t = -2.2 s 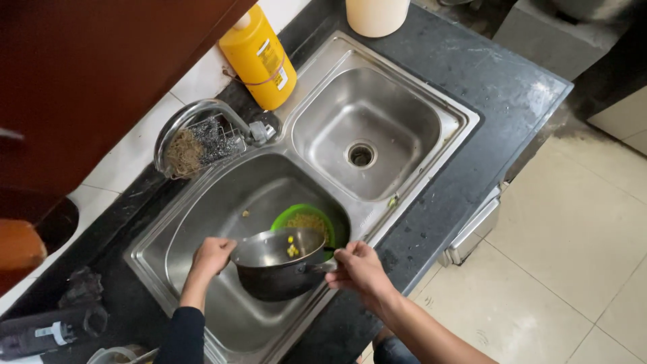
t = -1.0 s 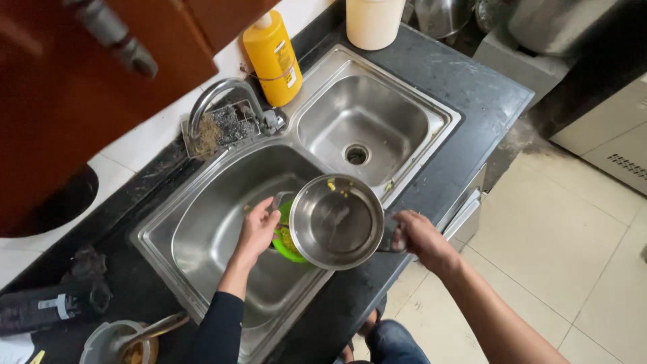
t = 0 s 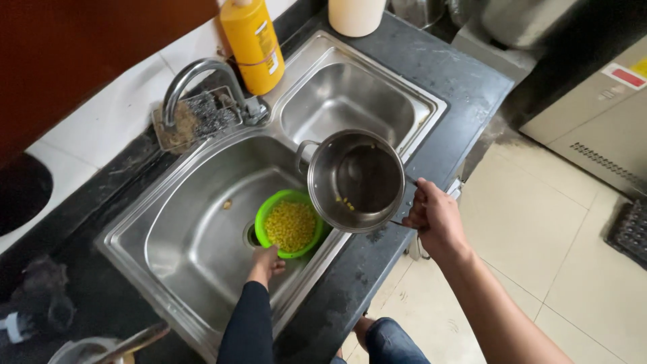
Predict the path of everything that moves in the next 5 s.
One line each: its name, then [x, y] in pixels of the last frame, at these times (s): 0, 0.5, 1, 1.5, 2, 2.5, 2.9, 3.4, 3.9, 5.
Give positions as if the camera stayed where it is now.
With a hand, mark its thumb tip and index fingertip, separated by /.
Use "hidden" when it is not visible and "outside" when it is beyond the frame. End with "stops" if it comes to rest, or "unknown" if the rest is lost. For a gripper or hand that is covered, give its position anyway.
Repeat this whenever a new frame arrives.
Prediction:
dark steel pot with two handles: [356, 181] [323, 159] [294, 149] [320, 146] [333, 168] [336, 160] [331, 170] [294, 219] [289, 214] [208, 233]
green colander of corn: [289, 223] [270, 225] [289, 207] [302, 215] [310, 227] [295, 243] [220, 285] [236, 277] [236, 268] [155, 241]
clear plastic tub with metal utensil: [89, 353] [89, 353] [89, 353] [89, 353] [89, 353] [89, 353] [89, 353] [89, 353] [89, 353] [106, 347]
left hand: [278, 242]/[277, 247] [244, 241]/[252, 249] [251, 223]/[260, 233] [265, 239]/[276, 244] [277, 260]/[290, 265] [265, 285]/[276, 283] [202, 340]/[216, 329] [192, 326]/[200, 327] [201, 319]/[208, 317] outside
right hand: [421, 180]/[429, 201] [384, 158]/[380, 176] [351, 159]/[372, 180] [390, 120]/[392, 143] [399, 150]/[402, 167] [412, 129]/[410, 154] [393, 142]/[402, 161] [321, 203]/[340, 217] [311, 206]/[329, 219] [222, 205]/[235, 215]

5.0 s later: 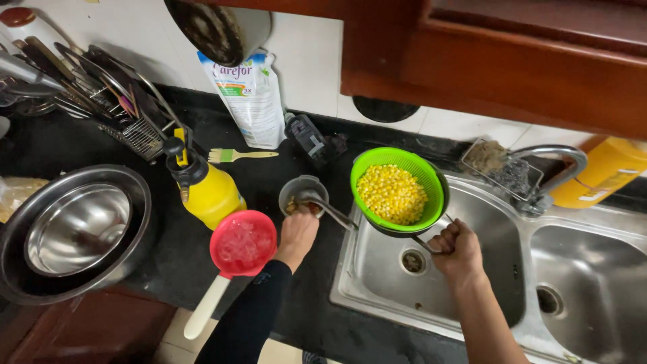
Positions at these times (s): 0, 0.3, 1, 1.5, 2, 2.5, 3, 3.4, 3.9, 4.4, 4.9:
dark steel pot with two handles: [430, 220] [391, 215] [362, 204] [340, 224] [340, 224] [340, 224] hidden hidden hidden hidden hidden
green colander of corn: [396, 189] [365, 190] [331, 197] [315, 189] [314, 190] [314, 190] [314, 190] hidden hidden hidden hidden
clear plastic tub with metal utensil: [303, 196] [270, 190] [254, 165] [258, 171] [258, 171] [258, 171] hidden hidden hidden hidden hidden
left hand: [307, 219]/[307, 219] [285, 204]/[282, 207] [265, 177]/[264, 172] [289, 194]/[280, 181] [302, 216]/[275, 197] [286, 271]/[270, 251] outside unknown
right hand: [456, 219]/[458, 233] [414, 214]/[417, 223] [371, 220]/[371, 229] [353, 229]/[350, 231] [361, 229]/[369, 221] [301, 248]/[282, 256] outside unknown

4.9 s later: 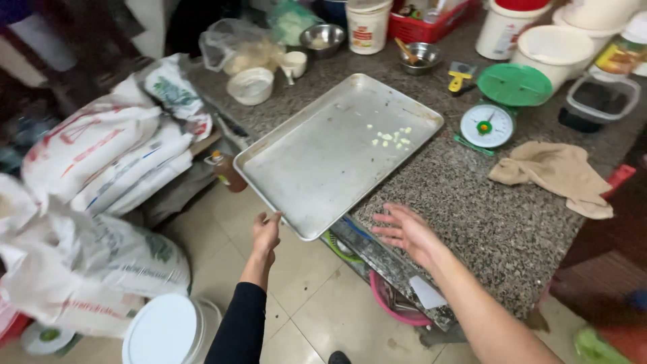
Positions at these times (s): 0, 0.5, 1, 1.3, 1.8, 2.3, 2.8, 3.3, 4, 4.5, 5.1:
large metal baking tray: [339, 154] [331, 159] [333, 224] [400, 270] outside outside outside outside outside outside outside
left hand: [279, 213]/[268, 211] [281, 192]/[284, 202] [202, 316]/[261, 289] [242, 319]/[288, 307] outside outside outside outside outside outside outside
right hand: [392, 209]/[385, 205] [371, 209]/[370, 211] [423, 264]/[406, 269] outside/[509, 359] outside outside outside outside outside outside outside

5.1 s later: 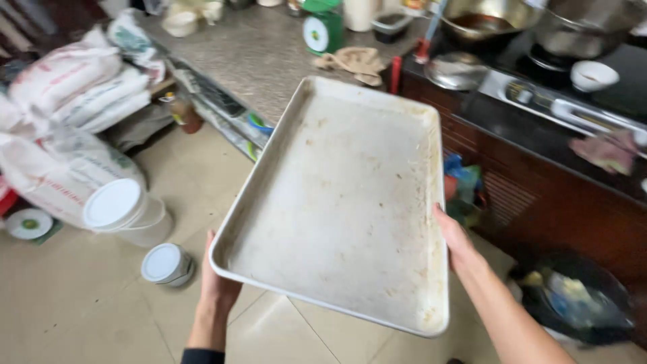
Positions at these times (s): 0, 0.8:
large metal baking tray: [344, 200] [100, 120]
left hand: [217, 231]/[249, 225] [83, 197]/[75, 193]
right hand: [434, 204]/[414, 209] [161, 118]/[164, 134]

